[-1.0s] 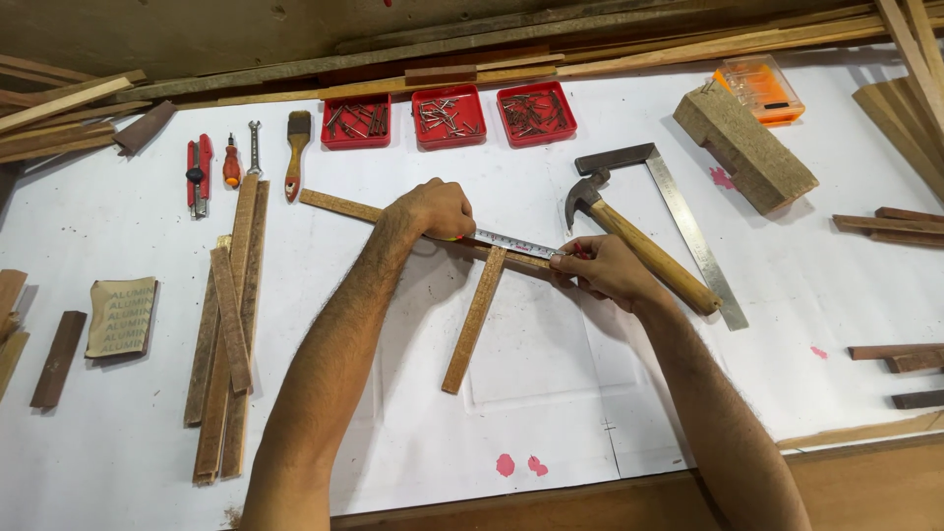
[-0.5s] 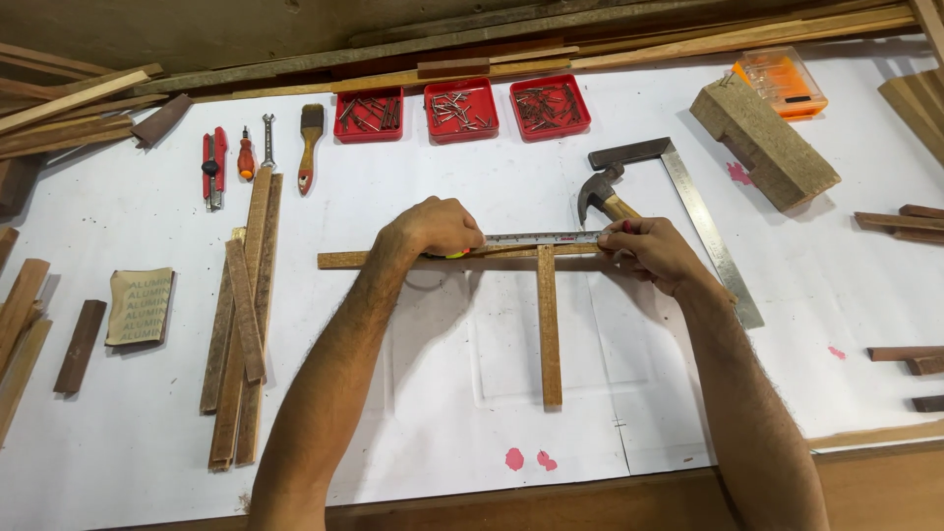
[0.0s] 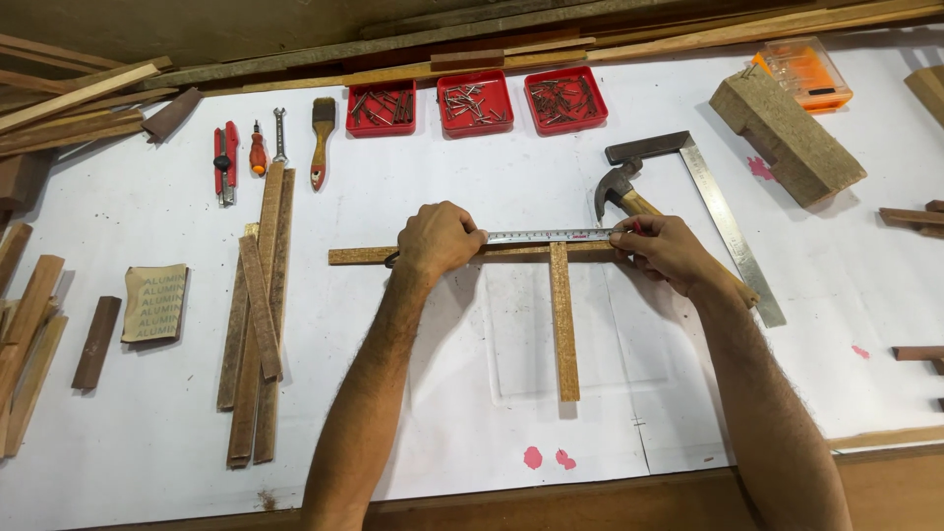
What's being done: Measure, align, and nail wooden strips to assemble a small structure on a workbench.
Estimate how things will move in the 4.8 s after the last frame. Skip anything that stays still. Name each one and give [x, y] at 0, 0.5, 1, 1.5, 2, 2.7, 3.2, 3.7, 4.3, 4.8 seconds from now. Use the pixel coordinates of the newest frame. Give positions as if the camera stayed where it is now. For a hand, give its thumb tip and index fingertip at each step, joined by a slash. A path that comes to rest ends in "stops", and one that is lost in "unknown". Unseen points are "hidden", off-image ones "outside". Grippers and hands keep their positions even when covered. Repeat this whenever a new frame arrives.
tape measure: [475, 239] [477, 239] [476, 240] [479, 245] [480, 246] [478, 239] [472, 234] [467, 231] [393, 282] [189, 308]
T-shaped wooden frame: [524, 254] [522, 252] [521, 254] [522, 256] [523, 255] [521, 249] [515, 242] [514, 239] [484, 228] [484, 228]
left hand: [484, 239]/[473, 241] [491, 241]/[468, 241] [488, 244]/[466, 244] [497, 249]/[468, 253] [496, 250]/[467, 256] [493, 245]/[462, 251] [485, 235]/[461, 235] [485, 235]/[458, 233] [409, 287]/[405, 286] [209, 303]/[199, 296]
right hand: [615, 237]/[613, 239] [612, 234]/[609, 230] [609, 235]/[608, 232] [610, 233]/[607, 233] [605, 247]/[607, 230] [602, 241]/[606, 224] [595, 233]/[599, 214] [592, 233]/[600, 214] [456, 276]/[456, 269] [279, 264]/[278, 256]

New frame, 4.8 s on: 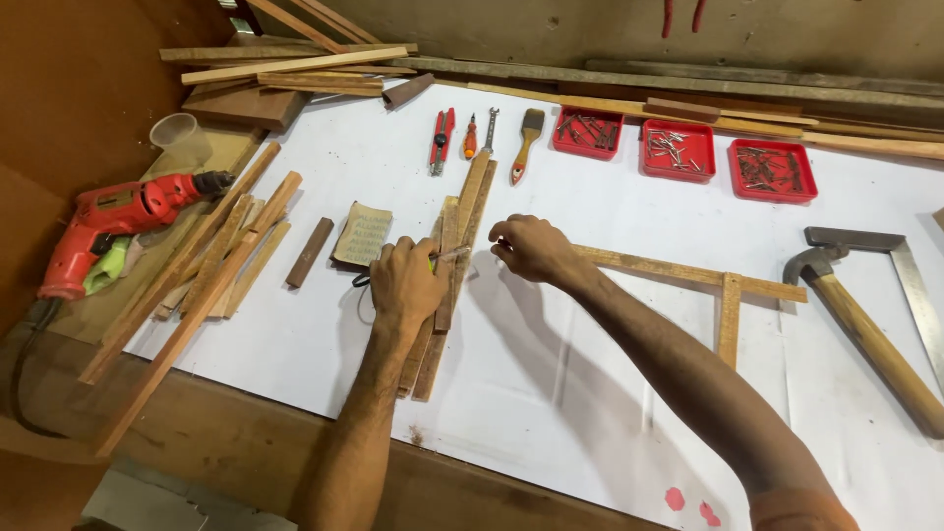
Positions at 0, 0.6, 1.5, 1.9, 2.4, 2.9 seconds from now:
tape measure: [425, 263] [400, 277] [381, 273] [474, 290] [572, 314] [540, 313]
long wooden strip: [462, 229] [461, 240] [562, 249] [618, 313] [638, 344] [610, 340]
short wooden strip: [447, 263] [446, 253] [437, 240] [411, 287] [437, 274] [437, 274]
dark wooden strip: hidden hidden hidden [412, 300] [441, 285] [441, 285]
left hand: [442, 263]/[434, 255] [455, 277]/[425, 252] [421, 260]/[410, 251] [504, 291]/[496, 269] [611, 341]/[605, 330] [582, 345]/[578, 328]
right hand: [498, 250]/[495, 244] [472, 212]/[470, 205] [608, 255]/[616, 244] [701, 335]/[705, 323] [726, 378]/[729, 366] [731, 320]/[736, 329]

